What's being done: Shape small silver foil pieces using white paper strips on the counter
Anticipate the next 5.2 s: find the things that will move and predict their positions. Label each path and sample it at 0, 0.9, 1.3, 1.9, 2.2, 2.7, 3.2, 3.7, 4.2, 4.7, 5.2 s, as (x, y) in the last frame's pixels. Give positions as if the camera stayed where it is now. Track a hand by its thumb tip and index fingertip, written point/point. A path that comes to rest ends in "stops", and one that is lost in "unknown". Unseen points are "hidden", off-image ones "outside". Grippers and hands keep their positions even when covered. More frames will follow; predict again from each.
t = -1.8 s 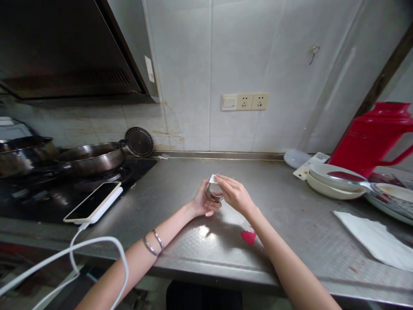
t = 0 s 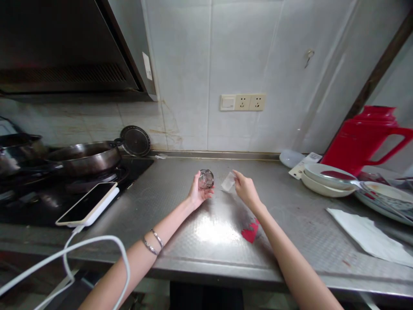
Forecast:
small shiny round glass dish: (206, 179) (219, 186) (222, 188) (222, 188) (221, 187) (223, 189) (221, 186) (220, 184) (226, 189) (222, 188) (226, 188)
left hand: (200, 172)/(212, 181) (227, 196)/(217, 182) (230, 198)/(222, 185) (230, 197)/(222, 184) (228, 193)/(222, 182) (231, 199)/(221, 182) (230, 195)/(217, 181) (226, 193)/(215, 179) (232, 196)/(226, 185) (232, 198)/(221, 184) (230, 195)/(226, 183)
right hand: (236, 180)/(231, 172) (231, 176)/(233, 184) (229, 180)/(226, 181) (228, 176)/(219, 178) (227, 178)/(219, 176) (228, 174)/(218, 180) (230, 174)/(220, 177) (231, 174)/(221, 176) (237, 174)/(224, 179) (233, 174)/(221, 178) (238, 174)/(225, 179)

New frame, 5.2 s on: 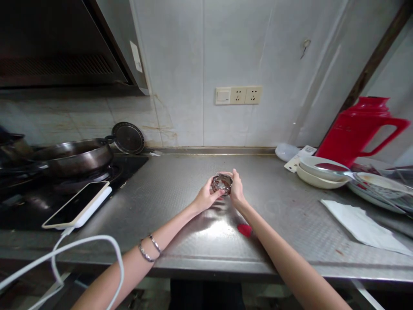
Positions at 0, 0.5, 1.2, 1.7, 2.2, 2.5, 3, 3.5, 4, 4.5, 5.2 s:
left hand: (225, 190)/(221, 179) (226, 190)/(213, 178) (222, 191)/(211, 176) (225, 192)/(216, 180) (225, 192)/(215, 179) (223, 190)/(210, 178) (225, 189)/(220, 179) (225, 186)/(217, 178) (228, 188)/(226, 174) (227, 185)/(217, 171) (229, 188)/(217, 172)
right hand: (233, 169)/(221, 174) (229, 170)/(217, 172) (228, 172)/(217, 174) (229, 173)/(221, 176) (229, 172)/(218, 175) (226, 174)/(217, 175) (234, 171)/(222, 173) (230, 169)/(220, 169) (237, 168)/(226, 169) (232, 169)/(223, 168) (232, 169)/(222, 169)

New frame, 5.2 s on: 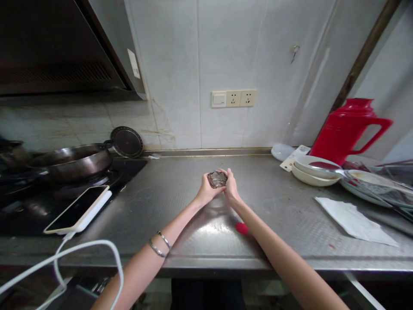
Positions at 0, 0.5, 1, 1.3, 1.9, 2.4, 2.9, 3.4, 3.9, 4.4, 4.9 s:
left hand: (226, 189)/(215, 173) (227, 187)/(220, 175) (227, 187)/(225, 177) (227, 187)/(221, 177) (224, 185)/(222, 177) (226, 185)/(219, 174) (225, 186)/(224, 178) (228, 192)/(217, 175) (229, 192)/(223, 176) (228, 190)/(222, 176) (227, 188)/(217, 174)
right hand: (229, 170)/(220, 170) (232, 168)/(223, 169) (236, 168)/(225, 169) (232, 168)/(222, 168) (236, 166)/(224, 168) (232, 168)/(223, 167) (237, 165)/(224, 167) (232, 167)/(222, 168) (237, 165)/(225, 166) (233, 167)/(223, 168) (231, 168)/(221, 168)

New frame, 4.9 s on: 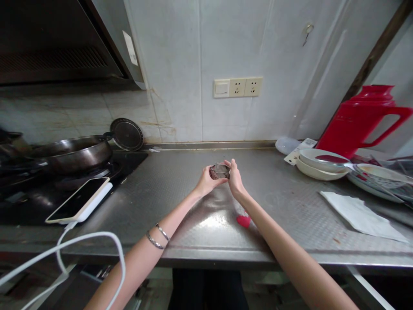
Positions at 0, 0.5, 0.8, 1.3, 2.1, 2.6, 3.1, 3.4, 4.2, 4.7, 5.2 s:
small shiny round glass dish: (219, 172) (223, 172) (216, 170) (223, 173) (211, 168) (208, 166) (212, 168) (214, 170) (217, 172) (225, 168) (278, 173)
white paper strip: (222, 164) (224, 165) (224, 165) (224, 165) (223, 176) (221, 181) stops
left hand: (228, 180)/(218, 167) (227, 179)/(222, 166) (225, 176)/(213, 166) (231, 182)/(224, 171) (220, 174)/(207, 165) (216, 170)/(204, 163) (220, 176)/(208, 163) (221, 179)/(211, 165) (224, 184)/(212, 166) (222, 181)/(208, 160) (213, 176)/(207, 163)
right hand: (233, 160)/(223, 161) (237, 159)/(225, 160) (230, 161)/(220, 163) (236, 158)/(225, 161) (221, 168)/(220, 164) (220, 175)/(218, 169) (226, 161)/(223, 161) (216, 172)/(218, 160) (213, 180)/(220, 159) (221, 176)/(230, 154) (272, 177)/(287, 161)

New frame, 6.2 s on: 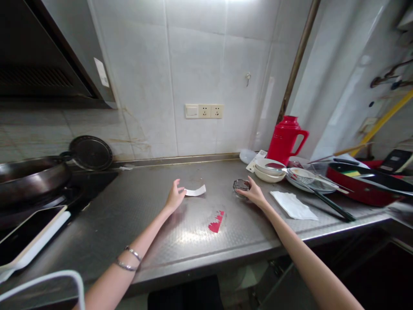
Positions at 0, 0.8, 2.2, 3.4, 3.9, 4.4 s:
small shiny round glass dish: (241, 186) (240, 187) (241, 189) (241, 189) (243, 188) (232, 183)
left hand: (185, 190)/(181, 180) (186, 191)/(181, 180) (172, 192)/(169, 187) (229, 196)/(222, 182) (245, 196)/(239, 189) unknown
right hand: (237, 190)/(248, 176) (236, 192)/(246, 177) (208, 187)/(203, 180) (249, 191)/(248, 174) (245, 194)/(245, 178) (236, 191)/(238, 172)

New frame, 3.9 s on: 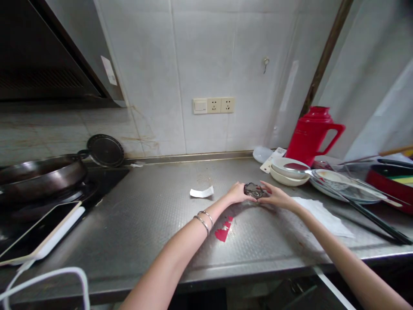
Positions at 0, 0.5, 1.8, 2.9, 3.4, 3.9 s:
small shiny round glass dish: (256, 191) (243, 186) (123, 207) stops
white paper strip: (202, 193) (202, 193) (202, 193) (202, 193) (202, 195) (160, 204)
right hand: (259, 199)/(258, 180) (248, 195)/(250, 174) (121, 219)/(133, 192) (208, 192)/(201, 187) (211, 195)/(206, 193) (169, 198)/(177, 205)

